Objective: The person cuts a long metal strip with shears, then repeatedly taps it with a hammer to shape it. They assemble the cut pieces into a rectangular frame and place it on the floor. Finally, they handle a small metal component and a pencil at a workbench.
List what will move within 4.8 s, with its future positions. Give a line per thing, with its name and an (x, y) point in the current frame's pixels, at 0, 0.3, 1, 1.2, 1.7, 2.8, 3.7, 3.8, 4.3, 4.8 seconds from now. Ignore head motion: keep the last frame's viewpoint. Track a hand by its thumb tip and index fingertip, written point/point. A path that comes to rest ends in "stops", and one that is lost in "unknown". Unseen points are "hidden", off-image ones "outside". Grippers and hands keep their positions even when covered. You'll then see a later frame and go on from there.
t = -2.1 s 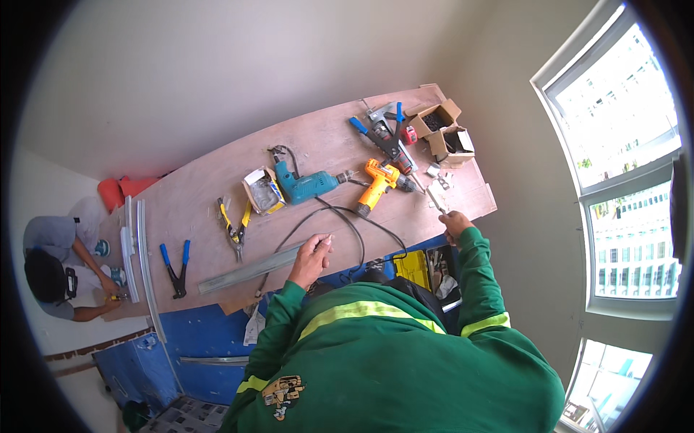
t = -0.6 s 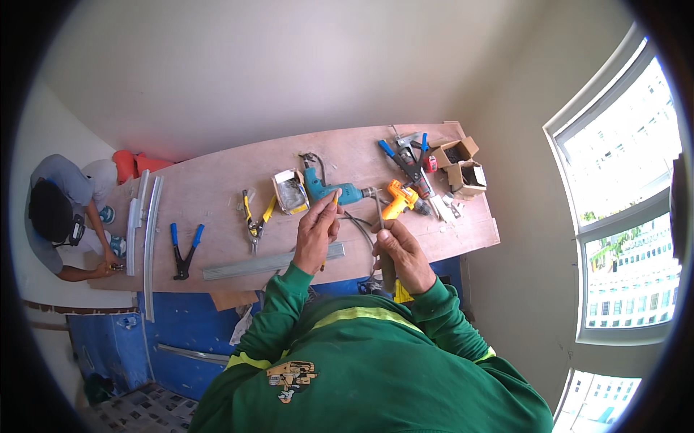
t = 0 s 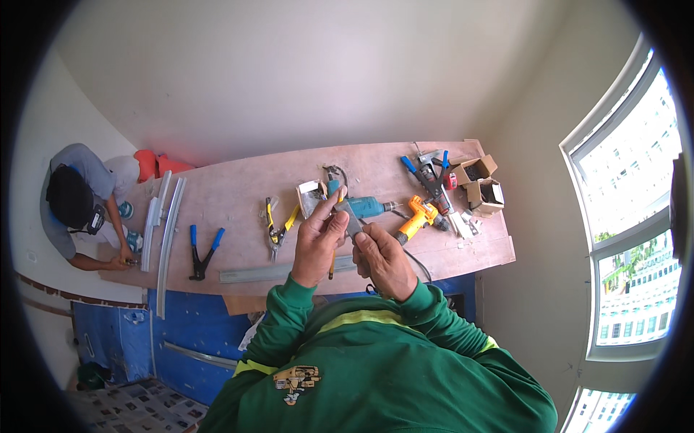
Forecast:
yellow pencil: (336, 236) (337, 234) (353, 245) (352, 239) (347, 243) (349, 243) (358, 241) (351, 239) (352, 245) (354, 250)
flat steel chisel with dark handle: (363, 240) (366, 239) (379, 240) (381, 245) (373, 251) (372, 249) (388, 238) (382, 246) (374, 254) (378, 255)
left hand: (345, 214)/(345, 190) (349, 214)/(349, 190) (366, 222)/(366, 207) (357, 220)/(362, 203) (360, 227)/(357, 201) (360, 222)/(358, 199) (364, 226)/(370, 214) (355, 219)/(363, 205) (363, 226)/(361, 203) (369, 236)/(370, 220)
right hand: (360, 234)/(358, 248) (362, 234)/(360, 247) (379, 227)/(373, 241) (382, 230)/(376, 243) (370, 243)/(368, 257) (369, 241)/(364, 253) (388, 222)/(382, 235) (383, 229)/(377, 242) (370, 244)/(364, 254) (379, 240)/(373, 250)

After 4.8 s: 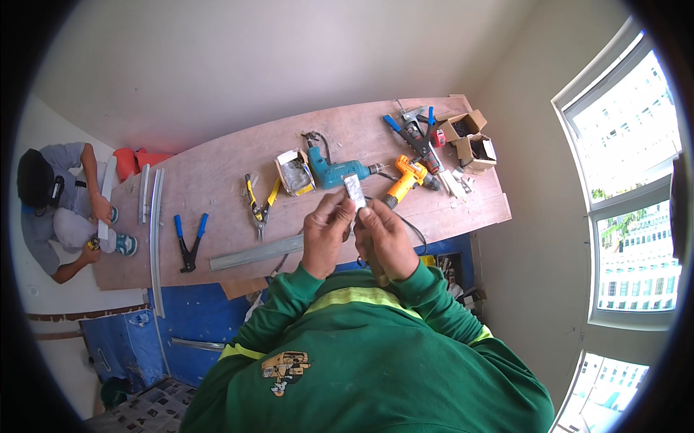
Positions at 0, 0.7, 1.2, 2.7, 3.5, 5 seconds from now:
yellow pencil: (339, 222) (336, 222) (338, 221) (326, 224) stops
left hand: (354, 205)/(354, 187) (346, 199)/(343, 176) (346, 199)/(349, 184) (336, 204)/(331, 182) (318, 200)/(322, 185) (336, 201)/(329, 179)
right hand: (365, 209)/(359, 220) (359, 219)/(356, 234) (369, 198)/(364, 212) (349, 219)/(347, 233) (356, 209)/(353, 223) (348, 217)/(347, 231)

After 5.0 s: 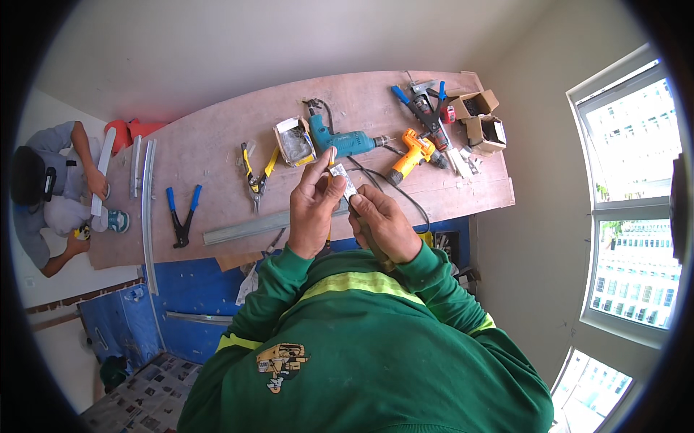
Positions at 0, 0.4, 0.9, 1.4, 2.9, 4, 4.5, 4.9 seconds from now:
flat steel chisel with dark handle: (360, 212) (361, 196) (367, 202) (357, 212) (355, 211) (364, 208) (356, 216) (363, 192)
left hand: (343, 179)/(335, 153) (350, 180)/(347, 164) (328, 170)/(328, 153) (336, 179)/(331, 155) (329, 177)/(325, 155) (326, 182)/(327, 163) (333, 185)/(327, 160) (348, 189)/(345, 174)
right hand: (356, 196)/(353, 211) (368, 170)/(361, 185) (365, 185)/(361, 199) (351, 198)/(349, 211) (350, 197)/(348, 210) (360, 190)/(358, 203) (349, 203)/(348, 217) (364, 171)/(360, 187)

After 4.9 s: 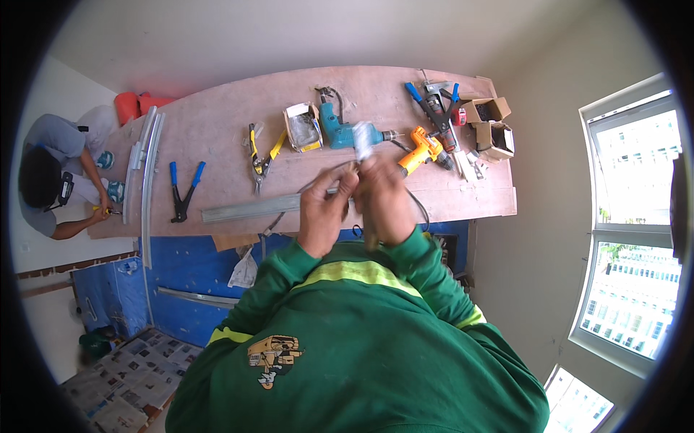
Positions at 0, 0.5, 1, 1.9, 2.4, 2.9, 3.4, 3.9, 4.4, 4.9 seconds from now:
yellow pencil: (336, 195) (327, 191) (327, 194) stops
flat steel chisel with dark handle: (367, 182) (358, 200) (355, 202) (355, 201) (368, 179) (355, 204) (352, 204) (366, 189) (351, 203) (379, 188)
left hand: (351, 177)/(350, 162) (331, 163)/(335, 144) (337, 167)/(333, 147) (332, 168)/(331, 146) (347, 180)/(345, 165) (319, 166)/(328, 147) (333, 170)/(329, 149) (319, 165)/(322, 146) (329, 170)/(328, 147) (324, 172)/(324, 151)
right hand: (370, 161)/(363, 177) (354, 183)/(351, 197) (350, 188)/(347, 202) (348, 187)/(347, 202) (374, 154)/(366, 171) (351, 187)/(348, 202) (346, 188)/(344, 203) (366, 170)/(361, 185) (347, 189)/(345, 204) (376, 165)/(371, 181)

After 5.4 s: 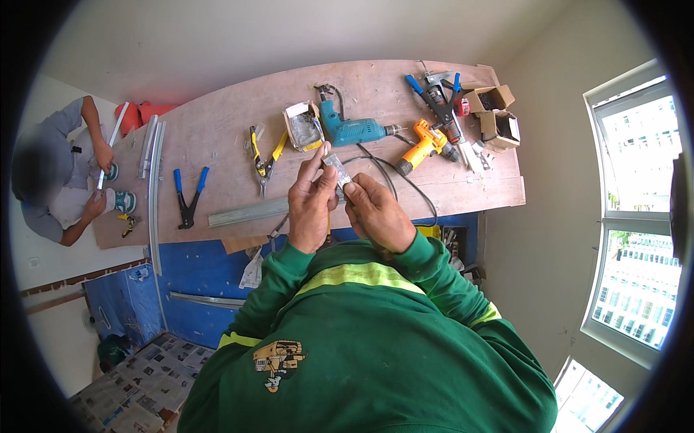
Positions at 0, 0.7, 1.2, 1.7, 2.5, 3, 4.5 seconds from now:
yellow pencil: (327, 193) (329, 191) (340, 199) (332, 196) (334, 195) (334, 193) (336, 199)
flat steel chisel with dark handle: (355, 199) (356, 199) (387, 162) (360, 205) (373, 184) (362, 202) (363, 205)
left hand: (333, 171)/(331, 149) (331, 169)/(326, 145) (345, 183)/(347, 166) (339, 176)/(333, 152) (332, 169)/(335, 151) (338, 169)/(333, 146) (340, 174)/(335, 152)
right hand: (351, 182)/(349, 199) (350, 184)/(350, 203) (382, 135)/(375, 153) (353, 187)/(353, 206) (373, 160)/(369, 175) (356, 185)/(356, 205) (358, 192)/(358, 210)

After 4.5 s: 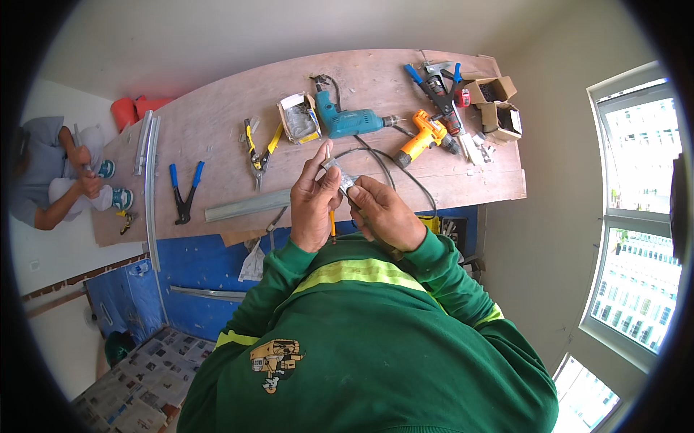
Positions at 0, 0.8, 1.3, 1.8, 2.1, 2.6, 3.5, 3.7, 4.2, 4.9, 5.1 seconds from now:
yellow pencil: (331, 195) (334, 197) (332, 198) (329, 197) (335, 201) (332, 202) (325, 204) (322, 199) (304, 187) (256, 184) (259, 182)
flat steel chisel with dark handle: (359, 201) (370, 184) (359, 204) (355, 197) (361, 182) (361, 202) (377, 196) (379, 192) (389, 195) (409, 220) (412, 218)
left hand: (334, 170)/(330, 146) (332, 169)/(336, 154) (337, 173)/(332, 149) (335, 165)/(329, 147) (342, 172)/(338, 158) (330, 170)/(333, 152) (325, 176)/(325, 154) (322, 169)/(323, 148) (305, 156)/(302, 136) (257, 159)/(253, 150) (261, 158)/(256, 148)
right hand: (354, 188)/(353, 206) (366, 162)/(362, 179) (355, 189)/(354, 207) (352, 185)/(352, 202) (356, 166)/(354, 183) (357, 185)/(356, 204) (373, 175)/(369, 189) (376, 169)/(371, 184) (391, 172)/(385, 185) (419, 198)/(412, 212) (421, 194)/(412, 207)

